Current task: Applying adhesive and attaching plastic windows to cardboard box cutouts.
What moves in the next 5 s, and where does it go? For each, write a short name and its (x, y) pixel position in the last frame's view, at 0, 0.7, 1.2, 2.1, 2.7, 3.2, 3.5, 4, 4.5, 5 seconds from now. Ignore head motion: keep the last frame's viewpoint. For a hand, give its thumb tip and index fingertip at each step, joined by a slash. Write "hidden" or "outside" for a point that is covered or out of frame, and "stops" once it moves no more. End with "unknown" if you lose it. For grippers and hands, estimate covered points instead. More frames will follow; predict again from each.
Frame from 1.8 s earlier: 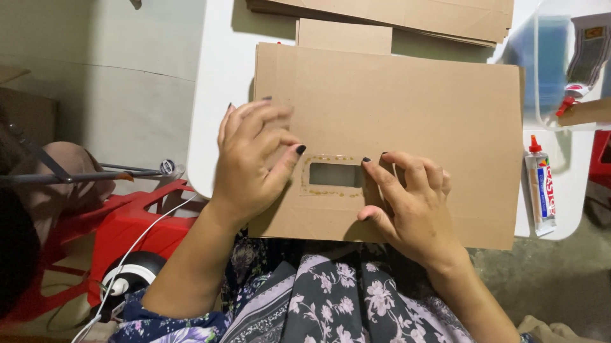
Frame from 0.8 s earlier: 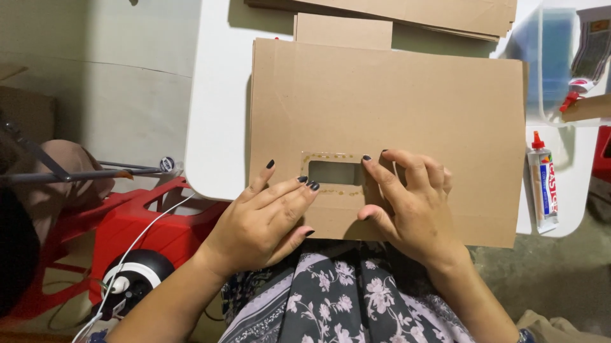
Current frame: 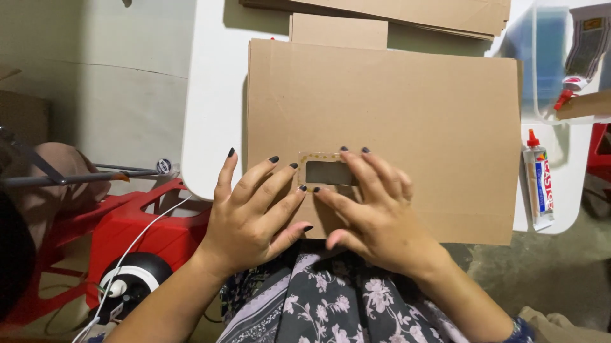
left hand: (311, 220)/(298, 192) (307, 185)/(298, 187) (306, 179)/(297, 176) (344, 245)/(337, 208) (328, 241)/(304, 200) (320, 238)/(319, 218) (323, 237)/(310, 203) (311, 230)/(292, 194) (314, 231)/(300, 199) (318, 238)/(305, 202)
right hand: (327, 243)/(321, 191) (345, 252)/(347, 192) (354, 252)/(355, 195) (370, 251)/(370, 192) (375, 251)/(367, 192) (385, 214)/(378, 196) (362, 209)/(355, 191) stops

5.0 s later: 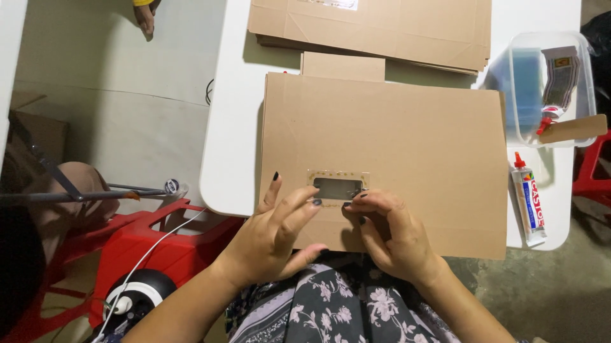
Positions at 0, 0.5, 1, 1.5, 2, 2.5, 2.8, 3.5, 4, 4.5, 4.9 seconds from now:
left hand: (326, 248)/(315, 213) (337, 229)/(328, 188) (319, 200)/(316, 178) (323, 197)/(322, 169) (320, 184)/(310, 179) (308, 173)/(316, 139) (309, 177)/(318, 139) (309, 181)/(319, 135) (309, 169)/(319, 133) stops
right hand: (365, 223)/(361, 202) (405, 204)/(404, 178) (384, 203)/(389, 168) (371, 205)/(374, 169) (372, 205)/(375, 169) (365, 205)/(372, 164) (366, 204)/(372, 163) (364, 205)/(372, 164) (388, 218)/(390, 177) (386, 217)/(387, 177) (384, 214)/(385, 174)

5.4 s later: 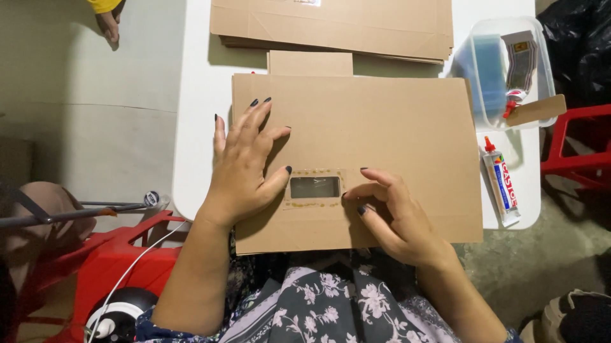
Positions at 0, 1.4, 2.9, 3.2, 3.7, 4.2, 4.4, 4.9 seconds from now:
left hand: (284, 170)/(290, 134) (284, 162)/(290, 134) (292, 170)/(290, 135) (276, 175)/(287, 160) (277, 227)/(292, 205) (286, 227)/(284, 212) stops
right hand: (365, 212)/(362, 170) (375, 183)/(375, 173) (337, 209)/(329, 178) (370, 197)/(359, 188) (362, 207)/(357, 185) (309, 228)/(303, 208) (311, 230)/(302, 208) (308, 235)/(297, 208)

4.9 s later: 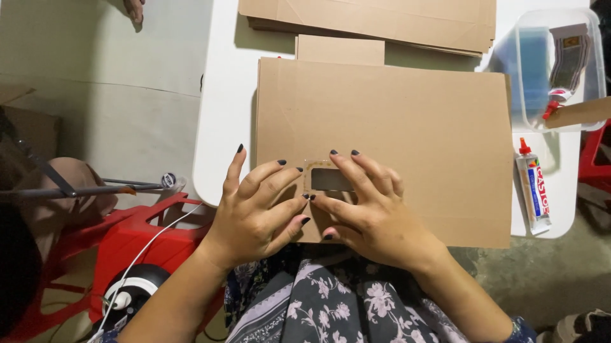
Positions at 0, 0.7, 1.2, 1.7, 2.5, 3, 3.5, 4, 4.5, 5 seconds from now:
left hand: (303, 215)/(301, 202) (306, 207)/(309, 196) (307, 211)/(301, 204) (303, 215)/(300, 205) (304, 211)/(299, 208) (309, 213)/(305, 206) (319, 218)/(318, 201) (323, 221)/(314, 200) (325, 225)/(315, 203) (322, 220)/(315, 204)
right hand: (325, 227)/(316, 199) (329, 227)/(328, 203) (313, 229)/(316, 201) (311, 233)/(314, 201) (319, 238)/(320, 203) (335, 240)/(333, 207) (364, 232)/(364, 202) (365, 233)/(364, 204) (366, 232)/(365, 204) (365, 223)/(371, 182)

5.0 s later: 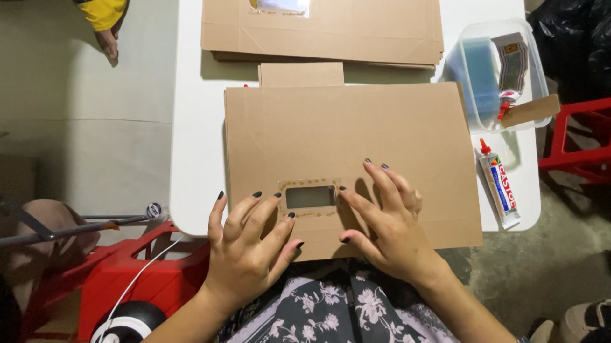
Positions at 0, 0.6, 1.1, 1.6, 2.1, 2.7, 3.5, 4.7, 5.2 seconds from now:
left hand: (298, 237)/(289, 222) (276, 188)/(276, 182) (292, 180)/(278, 177) (311, 180)/(289, 178) (271, 197)/(273, 178) (303, 243)/(280, 191) (293, 220)/(283, 192) (284, 206)/(279, 195) (284, 205)/(279, 193)
right hand: (341, 235)/(343, 194) (334, 225)/(338, 186) (335, 225)/(339, 186) (336, 225)/(339, 187) (336, 224)/(338, 187) (336, 225)/(340, 186) (336, 226)/(340, 184) (338, 227)/(337, 192) (336, 235)/(339, 235)

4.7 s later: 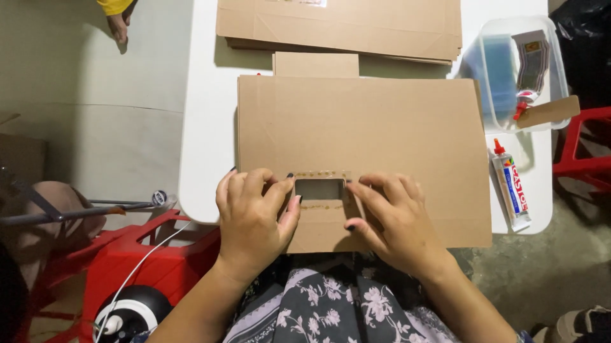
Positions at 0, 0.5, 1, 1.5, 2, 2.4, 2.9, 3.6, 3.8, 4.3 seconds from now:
left hand: (295, 197)/(289, 186) (294, 196)/(290, 184) (291, 198)/(289, 185) (286, 199)/(289, 183) (285, 198)/(288, 183) (284, 198)/(286, 184) (280, 232)/(295, 211) (308, 229)/(309, 211) (309, 230)/(310, 209) (305, 230)/(302, 213)
right hand: (347, 221)/(348, 186) (346, 229)/(349, 229) (326, 230)/(322, 225) (310, 230)/(314, 230) (307, 242)/(303, 215) (323, 238)/(325, 229) (351, 218)/(342, 216) (345, 227)/(340, 214) (327, 229)/(322, 213) (333, 234)/(333, 213)

